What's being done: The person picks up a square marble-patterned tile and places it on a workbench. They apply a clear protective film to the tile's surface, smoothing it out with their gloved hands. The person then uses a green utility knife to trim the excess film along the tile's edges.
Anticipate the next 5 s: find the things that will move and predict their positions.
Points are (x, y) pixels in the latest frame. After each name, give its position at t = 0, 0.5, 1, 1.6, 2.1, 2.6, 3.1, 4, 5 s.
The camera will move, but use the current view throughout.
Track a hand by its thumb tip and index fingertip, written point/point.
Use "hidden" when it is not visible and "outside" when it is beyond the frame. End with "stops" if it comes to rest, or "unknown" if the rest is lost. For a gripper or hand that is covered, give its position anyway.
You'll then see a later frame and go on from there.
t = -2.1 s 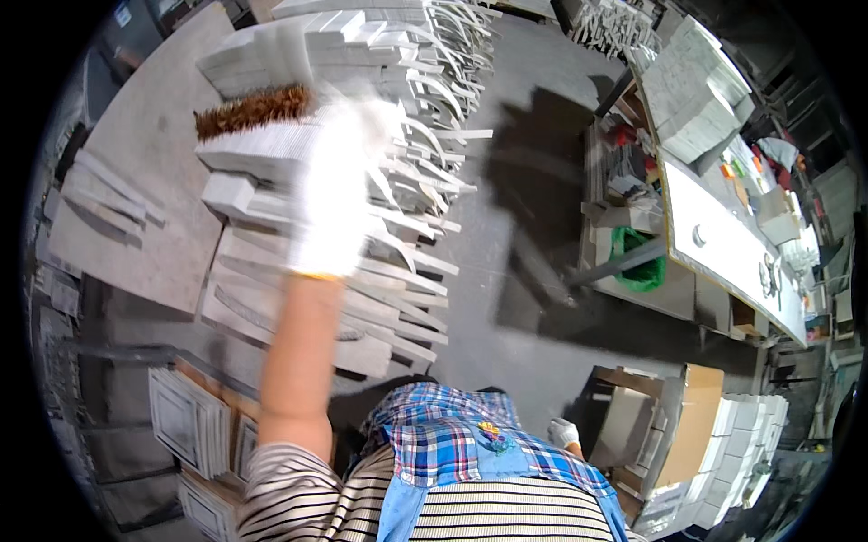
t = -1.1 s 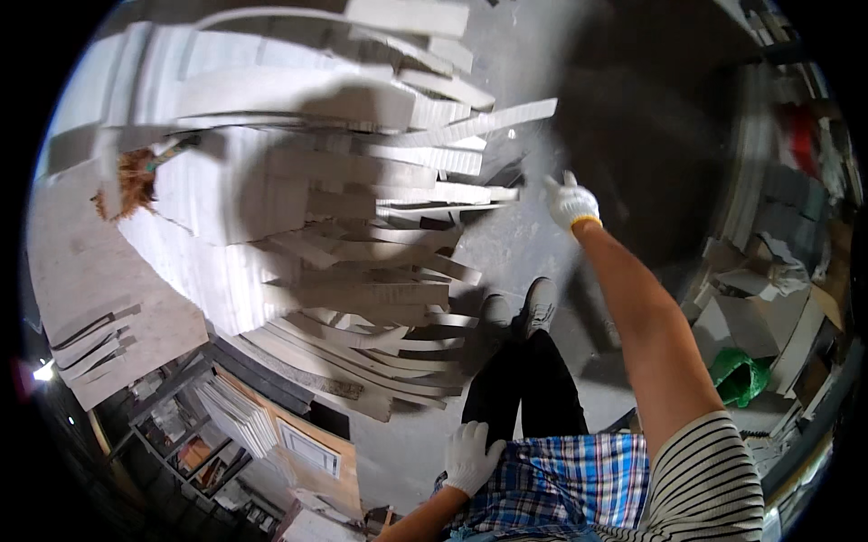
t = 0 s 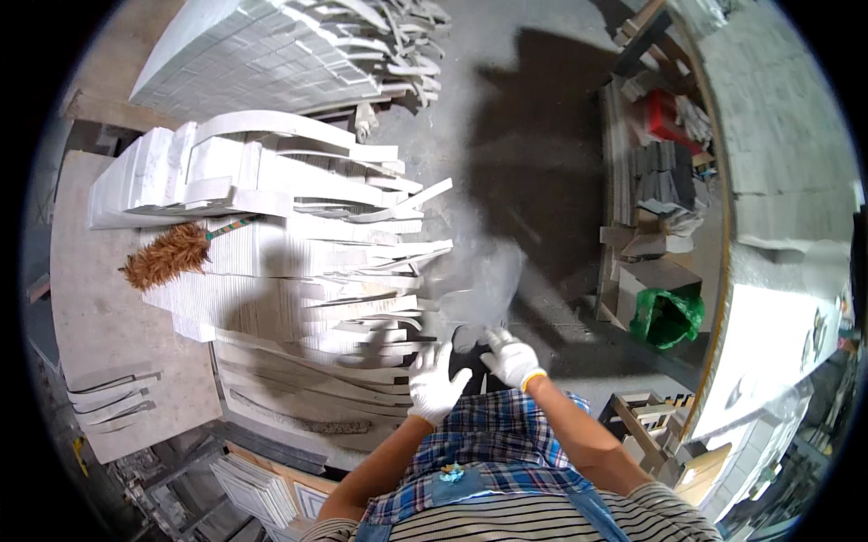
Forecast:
crumpled clear plastic film: (480, 282) (537, 374) (598, 480) (709, 523) outside outside (807, 454) hidden (839, 202)
left hand: (467, 372)/(447, 344) (508, 495)/(551, 428) (572, 503)/(578, 491) outside/(709, 538) outside/(730, 541) outside/(699, 535) (815, 448)/(815, 445) unknown
right hand: (485, 356)/(490, 331) (520, 497)/(509, 478) outside outside/(683, 516) outside/(655, 539) outside (718, 532)/(719, 525) (732, 469)/(729, 465) (737, 451)/(733, 447)

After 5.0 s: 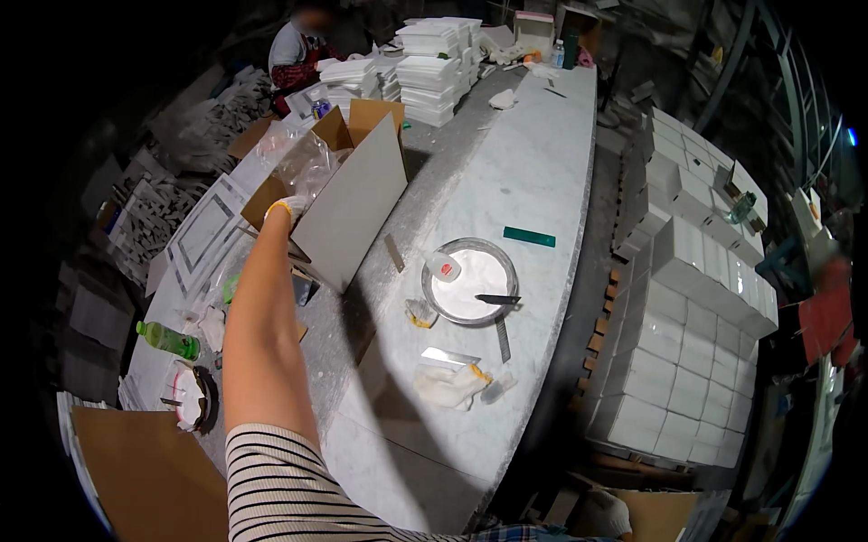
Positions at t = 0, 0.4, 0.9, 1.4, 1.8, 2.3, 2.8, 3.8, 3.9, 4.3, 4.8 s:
left hand: (308, 207)/(309, 217) (309, 144)/(304, 134) (577, 401)/(592, 391) outside outside outside outside outside outside unknown
right hand: (592, 502)/(591, 491) (584, 504)/(586, 493) outside/(572, 537) outside outside outside outside unknown

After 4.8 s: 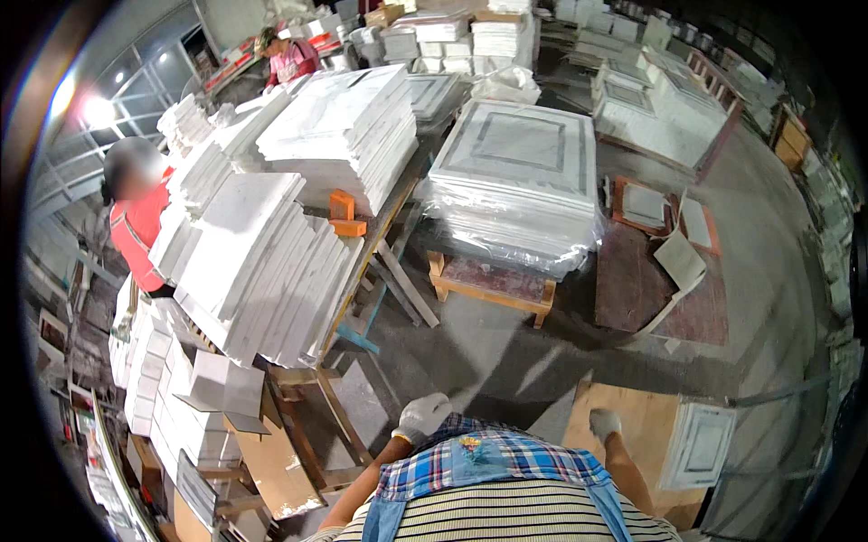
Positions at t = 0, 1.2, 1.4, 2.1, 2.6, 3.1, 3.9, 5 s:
left hand: (450, 406)/(447, 403) (431, 192)/(420, 189) (433, 197)/(422, 191) (436, 187)/(423, 181) (433, 192)/(421, 193) (431, 179)/(425, 183) (441, 177)/(424, 190) (466, 201)/(448, 225)
right hand: (590, 421)/(592, 420) (507, 179)/(509, 162) (484, 169)/(487, 152) (448, 151)/(449, 132) (469, 121)/(478, 108) (548, 118)/(561, 108) (587, 145)/(599, 140) (608, 173)/(609, 182)

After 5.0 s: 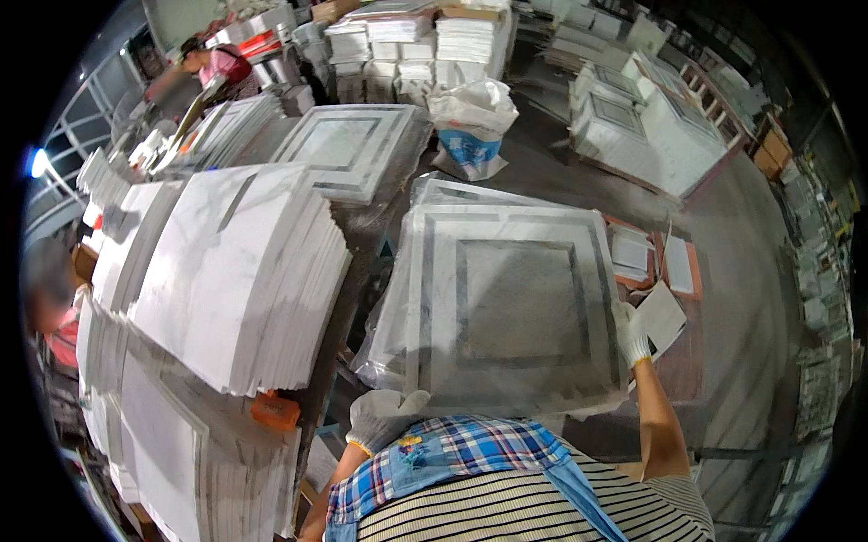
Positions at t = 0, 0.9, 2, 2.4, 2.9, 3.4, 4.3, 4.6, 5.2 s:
square marble tile with gray borders: (515, 298) (510, 316) (483, 385) (393, 502) outside outside hidden hidden hidden
left hand: (426, 399)/(404, 414) (408, 374)/(417, 374) (420, 510)/(422, 497) outside outside outside unknown
right hand: (616, 303)/(613, 305) (602, 283)/(603, 286) (610, 326)/(602, 321) (539, 429)/(522, 397) (290, 539)/(266, 504) outside unknown

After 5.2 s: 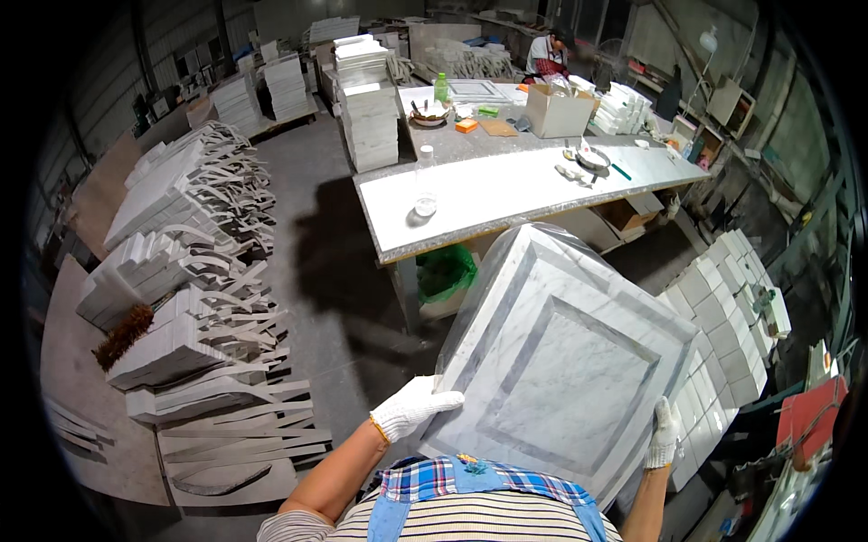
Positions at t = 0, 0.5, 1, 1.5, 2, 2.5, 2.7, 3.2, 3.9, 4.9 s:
square marble tile with gray borders: (570, 373) (543, 274) (523, 221) (520, 215) (514, 195) (510, 190) stops
left hand: (465, 398)/(464, 391) (462, 288)/(461, 294) (454, 227)/(454, 236) (462, 213)/(461, 219) (473, 207)/(467, 217) (482, 212)/(454, 215) (482, 212)/(453, 213) (487, 214)/(452, 215) (514, 99)/(492, 92) (454, 112)/(409, 101)
right hand: (662, 399)/(657, 396) (627, 283)/(621, 284) (600, 237)/(596, 243) (586, 217)/(585, 224) (560, 183)/(561, 192) (543, 173)/(558, 181) (542, 172)/(558, 180) (541, 174)/(555, 176) (520, 176)/(524, 179) (519, 209)/(502, 205)

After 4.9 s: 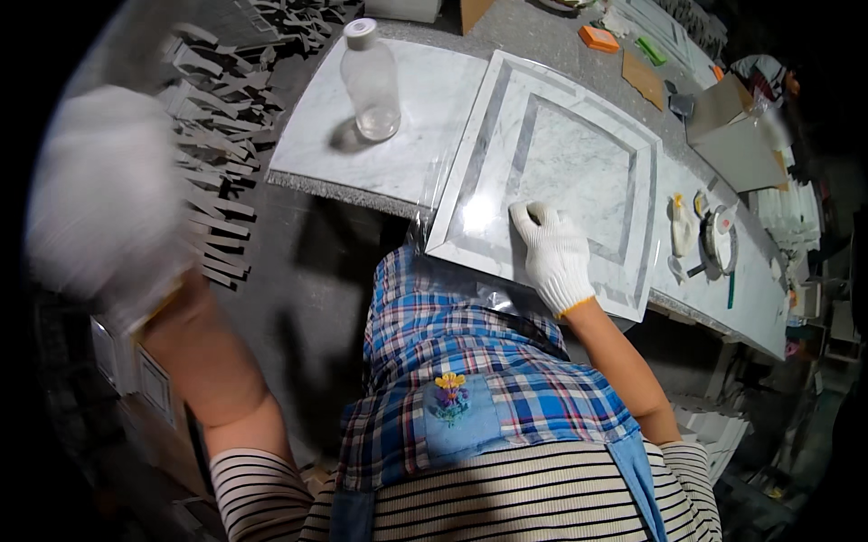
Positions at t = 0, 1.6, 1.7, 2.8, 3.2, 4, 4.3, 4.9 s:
right hand: (540, 234)/(519, 206) (530, 208)/(518, 177) (520, 216)/(508, 183) (554, 300)/(565, 269) (532, 322)/(535, 305) (574, 296)/(562, 304) (572, 296)/(561, 302) (585, 293)/(573, 291)

